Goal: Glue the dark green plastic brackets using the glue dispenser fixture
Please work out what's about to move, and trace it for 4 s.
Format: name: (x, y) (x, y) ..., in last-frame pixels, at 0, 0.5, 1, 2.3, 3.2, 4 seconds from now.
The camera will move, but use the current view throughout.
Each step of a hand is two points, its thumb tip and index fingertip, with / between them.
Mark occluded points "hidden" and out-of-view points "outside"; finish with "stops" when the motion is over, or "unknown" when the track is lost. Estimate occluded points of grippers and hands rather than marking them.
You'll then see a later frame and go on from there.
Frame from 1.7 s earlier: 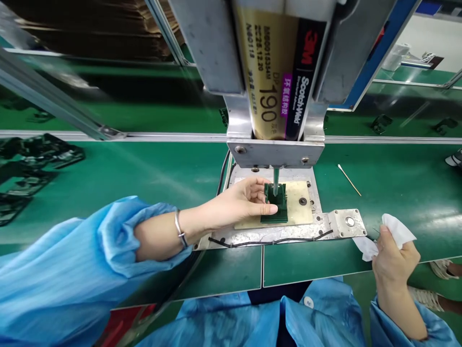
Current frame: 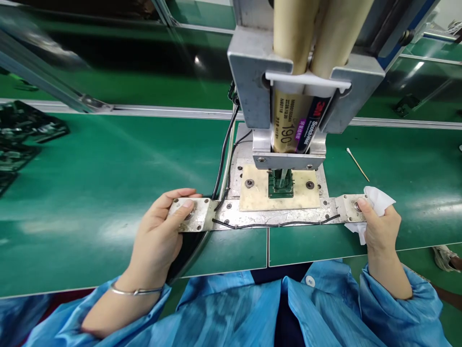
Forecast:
left hand: (199, 198)/(194, 191) (199, 199)/(194, 192) (199, 199)/(194, 193) (200, 198)/(194, 192) (198, 198)/(194, 192) (282, 200)/(277, 163)

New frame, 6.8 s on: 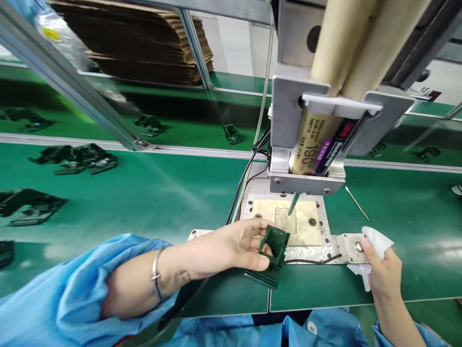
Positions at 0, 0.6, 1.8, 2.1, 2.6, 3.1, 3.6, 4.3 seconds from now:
dark green plastic bracket: (269, 255) (287, 213) (287, 218) stops
left hand: (268, 268)/(276, 235) (293, 229)/(288, 202) (211, 233)/(208, 222) (210, 230)/(210, 225) stops

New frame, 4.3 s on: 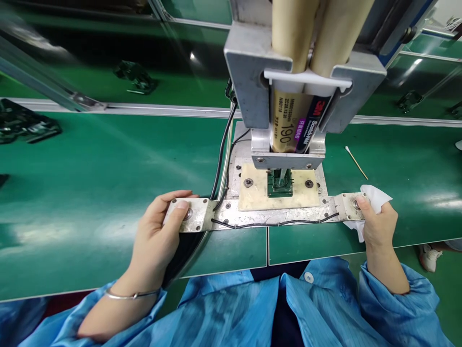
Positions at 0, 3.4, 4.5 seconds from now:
white wiping cloth: (373, 202) (303, 295) (300, 306)
dark green plastic bracket: (279, 182) (249, 335) (288, 277)
left hand: (189, 200)/(191, 194) (294, 262)/(267, 287) outside/(265, 268)
right hand: (356, 196)/(364, 189) outside/(317, 304) (295, 304)/(294, 323)

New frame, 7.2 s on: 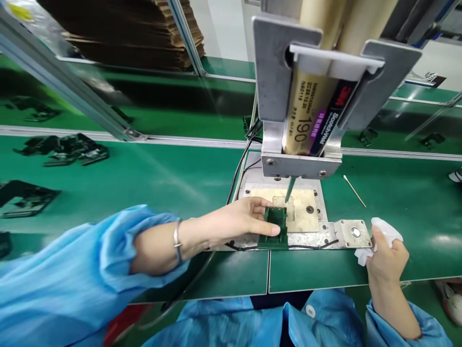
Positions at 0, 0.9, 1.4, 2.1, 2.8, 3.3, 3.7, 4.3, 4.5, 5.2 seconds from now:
white wiping cloth: (383, 236) (371, 230) (374, 229) stops
dark green plastic bracket: (274, 227) (284, 205) stops
left hand: (280, 221)/(275, 204) (216, 203)/(211, 191) (208, 219)/(207, 213) stops
right hand: (373, 226)/(376, 236) (355, 223)/(361, 223) stops

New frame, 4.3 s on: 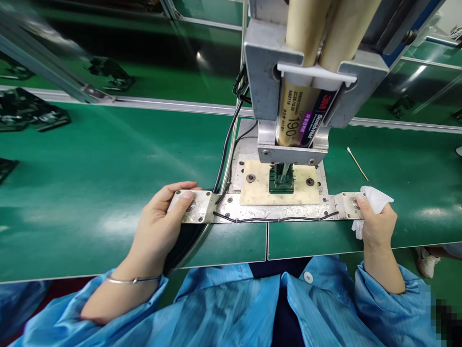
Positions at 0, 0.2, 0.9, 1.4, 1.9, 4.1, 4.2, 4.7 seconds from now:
dark green plastic bracket: (282, 177) (282, 177) (282, 177) (282, 177) (281, 175) (216, 86) stops
dark green plastic bracket: (110, 73) (110, 73) (110, 73) (110, 73) (110, 73) hidden (157, 103) (279, 189)
left hand: (195, 190)/(196, 186) (195, 190)/(196, 186) (195, 190)/(196, 186) (198, 192)/(194, 182) (286, 190)/(280, 162) unknown

